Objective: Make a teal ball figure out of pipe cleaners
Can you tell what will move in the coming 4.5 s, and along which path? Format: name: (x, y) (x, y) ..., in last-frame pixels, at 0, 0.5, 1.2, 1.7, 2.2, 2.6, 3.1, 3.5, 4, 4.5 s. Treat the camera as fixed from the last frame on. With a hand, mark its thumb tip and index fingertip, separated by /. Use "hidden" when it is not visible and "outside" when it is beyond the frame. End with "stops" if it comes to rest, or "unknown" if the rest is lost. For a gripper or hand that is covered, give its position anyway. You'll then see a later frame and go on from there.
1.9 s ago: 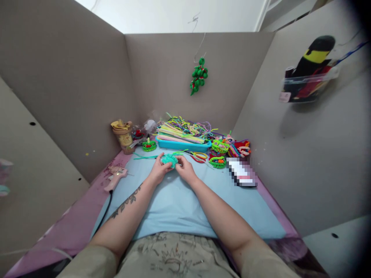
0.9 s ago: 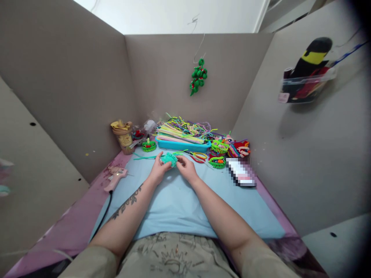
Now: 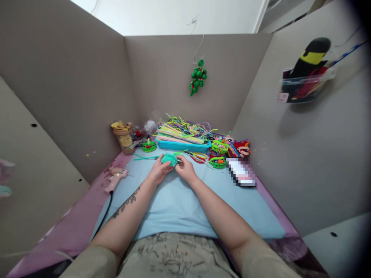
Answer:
left hand: (171, 162)/(165, 154) (177, 164)/(171, 152) (171, 161)/(168, 158) (173, 163)/(168, 159) (174, 162)/(172, 160) (174, 162)/(168, 159) (173, 162)/(168, 161) (173, 162)/(169, 161) (174, 162)/(173, 162) (168, 159)/(168, 160)
right hand: (176, 166)/(174, 158) (176, 164)/(177, 156) (178, 163)/(180, 155) stops

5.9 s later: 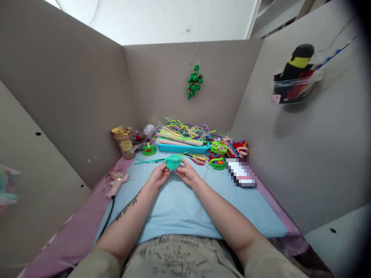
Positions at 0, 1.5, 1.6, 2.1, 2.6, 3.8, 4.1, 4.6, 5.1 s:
left hand: (168, 163)/(167, 164) (169, 166)/(171, 166) (170, 166)/(172, 166) (157, 160)/(156, 154) (163, 159)/(162, 159) (162, 155)/(161, 156) (165, 160)/(164, 162) (167, 145)/(169, 143) (162, 133)/(160, 131)
right hand: (177, 169)/(179, 160) (182, 166)/(180, 164) (182, 166)/(179, 165) (193, 159)/(190, 155) (191, 157)/(189, 157) (185, 161)/(182, 163) (185, 161)/(182, 163) (189, 157)/(187, 159) (186, 160)/(183, 162)

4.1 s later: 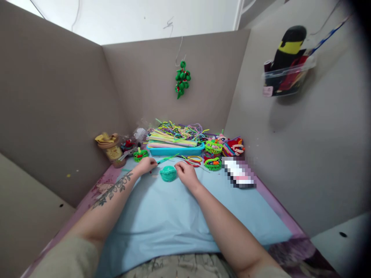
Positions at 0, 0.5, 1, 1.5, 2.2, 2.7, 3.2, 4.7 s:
pale pink pipe cleaner: hidden hidden hidden hidden (167, 138) (163, 136) (159, 134) (152, 169)
left hand: (157, 165)/(156, 168) (158, 149)/(160, 147) (152, 136)/(151, 135) (153, 139)/(151, 139) (150, 135)/(151, 135) unknown
right hand: (177, 166)/(174, 169) (182, 161)/(179, 163) (178, 165)/(176, 167) (177, 165)/(175, 168) (177, 167)/(173, 170) (175, 168)/(172, 171) (174, 169)/(171, 172) (167, 178)/(168, 176)

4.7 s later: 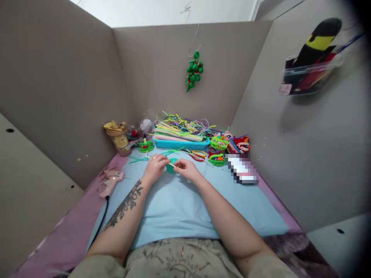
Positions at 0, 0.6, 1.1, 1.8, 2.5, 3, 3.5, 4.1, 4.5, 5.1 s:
pale pink pipe cleaner: (159, 160) (158, 161) (148, 160) (150, 165) (150, 169) (154, 172) (153, 164) (153, 163) (155, 169) (152, 163)
left hand: (166, 163)/(171, 162) (171, 166)/(172, 166) (170, 165)/(173, 165) (171, 163)/(173, 163) (173, 164)/(174, 164) (177, 164)/(177, 166) (173, 164)/(175, 165) (174, 165)/(174, 166) (176, 163)/(177, 164) (174, 165)/(175, 165)
right hand: (173, 169)/(174, 167) (175, 168)/(175, 169) (179, 164)/(178, 166) (180, 158)/(180, 158) (181, 162)/(181, 163) (179, 158)/(181, 161) (181, 162)/(180, 162) (182, 164)/(180, 165) (179, 159)/(182, 161) (179, 163)/(177, 163)

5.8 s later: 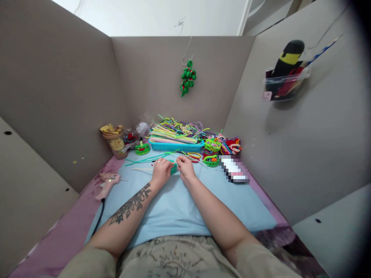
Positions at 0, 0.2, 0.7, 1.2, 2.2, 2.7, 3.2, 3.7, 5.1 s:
pale pink pipe cleaner: (152, 172) (152, 172) (149, 169) (147, 168) (148, 170) (150, 174) (148, 173) (145, 162) (148, 160)
right hand: (176, 159)/(178, 161) (174, 161)/(177, 163) (176, 164)/(174, 163) (176, 165)/(174, 167) (176, 162)/(173, 160) (174, 162)/(176, 164) (174, 159)/(174, 160) (174, 162)/(177, 166) (175, 169)/(178, 172)

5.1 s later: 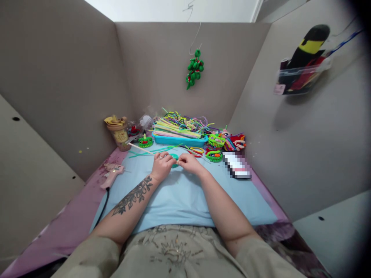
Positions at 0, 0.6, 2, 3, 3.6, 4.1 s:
left hand: (175, 162)/(176, 163) (163, 158)/(164, 160) (169, 161)/(169, 162) stops
right hand: (178, 162)/(180, 165) (183, 156)/(181, 157) (174, 159)/(173, 160) (175, 162)/(175, 165) (197, 152)/(197, 152) (191, 152)/(194, 154)

